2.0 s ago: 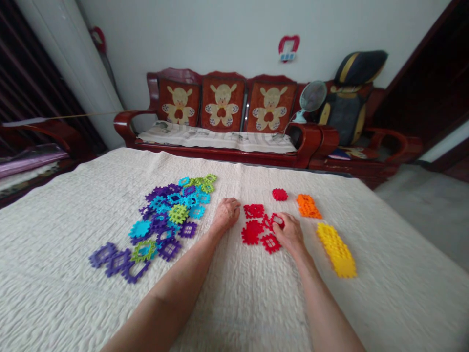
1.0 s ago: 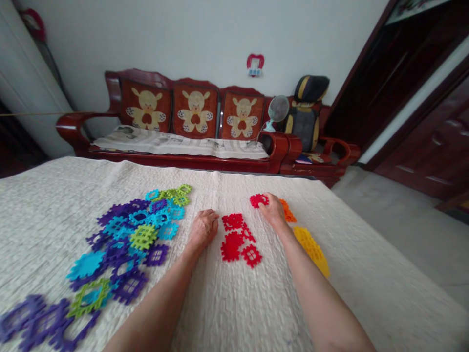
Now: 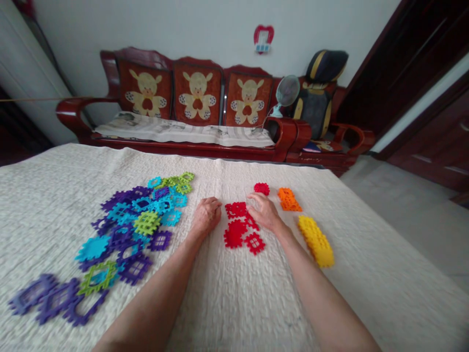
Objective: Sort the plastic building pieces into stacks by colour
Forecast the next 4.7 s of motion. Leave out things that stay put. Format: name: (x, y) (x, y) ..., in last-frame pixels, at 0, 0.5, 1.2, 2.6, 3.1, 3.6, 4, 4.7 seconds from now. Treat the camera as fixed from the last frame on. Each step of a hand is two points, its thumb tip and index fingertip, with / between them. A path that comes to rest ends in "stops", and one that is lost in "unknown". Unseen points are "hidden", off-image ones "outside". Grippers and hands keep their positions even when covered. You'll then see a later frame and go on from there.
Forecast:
red square window piece: (239, 208) (244, 207) (254, 209) (264, 191) stops
solid red square piece: (237, 230) (237, 230) (237, 230) (237, 230) (237, 230) (237, 229) (258, 203) (267, 210)
right hand: (250, 206)/(247, 197) (247, 212)/(244, 201) (252, 211)/(251, 201) (258, 194)/(270, 188) (260, 196)/(268, 187) (247, 229)/(234, 221) (264, 204)/(255, 198) (262, 211)/(267, 205)

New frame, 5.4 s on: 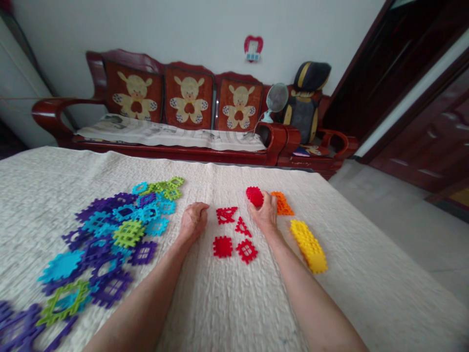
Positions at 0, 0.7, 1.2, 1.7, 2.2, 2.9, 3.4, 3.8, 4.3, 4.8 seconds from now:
red square window piece: (247, 251) (247, 251) (247, 251) (246, 252) (256, 245) (256, 246) (256, 242) (262, 212) (260, 211) (262, 206)
left hand: (203, 210)/(209, 208) (202, 210)/(209, 207) (191, 231)/(197, 231) (191, 235)/(195, 234) (189, 240)/(193, 232) (187, 240)/(192, 232) (188, 241)/(192, 232) (191, 228)/(194, 225) (193, 221)/(195, 218) (193, 220)/(196, 218)
right hand: (251, 200)/(260, 191) (256, 218)/(252, 213) (256, 239)/(251, 233) (242, 255)/(245, 240) (255, 250)/(255, 235) (256, 251)/(256, 235) (257, 246)/(258, 231) (261, 218)/(262, 203) (257, 214)/(265, 202) (258, 208)/(265, 196)

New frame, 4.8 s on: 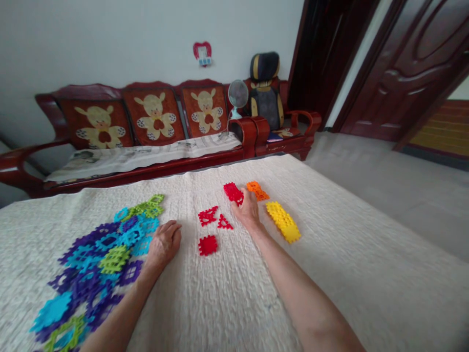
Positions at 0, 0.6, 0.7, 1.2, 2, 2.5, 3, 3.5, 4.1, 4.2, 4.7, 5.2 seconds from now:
solid red square piece: (208, 245) (208, 245) (208, 245) (207, 245) (238, 233) (239, 216) (233, 197) stops
right hand: (235, 202)/(240, 189) (233, 202)/(235, 189) (232, 203)/(234, 191) (213, 255)/(205, 242) (238, 225)/(241, 217) (236, 219)/(238, 208) (231, 200)/(235, 189) (232, 201)/(239, 190) (221, 227)/(219, 216) (222, 229)/(219, 218) (231, 228)/(218, 221) (231, 228)/(232, 224)

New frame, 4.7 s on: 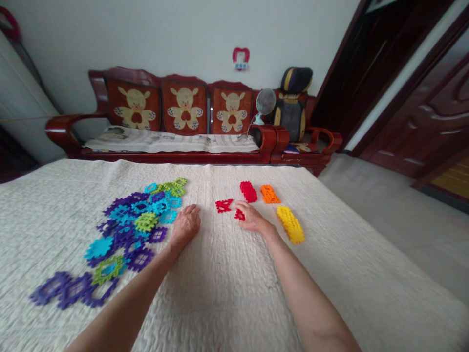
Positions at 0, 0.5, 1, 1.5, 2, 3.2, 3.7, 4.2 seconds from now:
red triangle piece: (240, 215) (244, 216) (247, 228) (246, 229) (253, 205) (251, 201) stops
red triangle piece: (221, 206) (221, 206) (221, 206) (221, 206) (221, 206) (221, 206) (232, 218) (241, 230)
left hand: (197, 216)/(200, 209) (196, 215)/(200, 210) (193, 221)/(197, 219) (186, 225)/(192, 220) stops
right hand: (243, 220)/(232, 212) (243, 220)/(244, 217) (248, 231)/(248, 226) (243, 236)/(247, 227) (249, 209)/(256, 199) (218, 210)/(221, 203) (228, 221)/(228, 216) (245, 231)/(245, 237)

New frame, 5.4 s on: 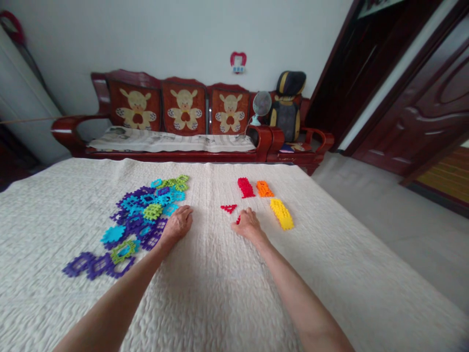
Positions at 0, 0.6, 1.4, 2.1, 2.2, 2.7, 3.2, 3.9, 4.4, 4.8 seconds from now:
red triangle piece: (239, 220) (248, 194) (249, 196) (249, 196) (249, 196) (249, 196) (249, 196) hidden hidden hidden
red triangle piece: (229, 208) (229, 208) (227, 208) (241, 220) (242, 221) (241, 223) (251, 205) (247, 196) stops
right hand: (234, 224)/(238, 217) (245, 197)/(250, 189) (230, 213)/(226, 204) (241, 226)/(242, 220) (242, 227)/(240, 217) (244, 233)/(237, 223) (247, 210)/(251, 202) (244, 199)/(253, 190) (241, 217)/(245, 206) (238, 223)/(237, 217)

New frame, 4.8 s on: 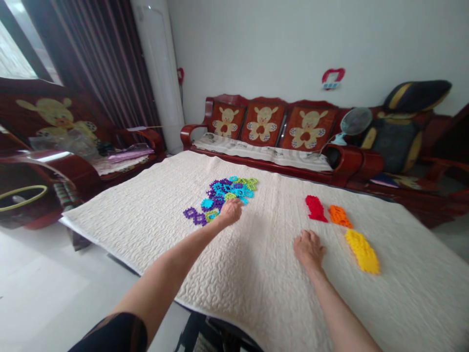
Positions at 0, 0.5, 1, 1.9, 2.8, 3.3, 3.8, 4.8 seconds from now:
lime green lattice piece: (230, 197) (232, 198) (227, 194) (267, 201) (285, 199) stops
lime green square piece: hidden hidden hidden (265, 205) (270, 214) stops
small bunch of lime green pieces: (244, 182) (244, 182) (244, 182) (244, 182) (244, 183) (245, 184) (240, 180) (266, 210)
left hand: (242, 211)/(245, 212) (235, 203)/(232, 198) (229, 196)/(231, 197) (264, 204)/(266, 202) unknown

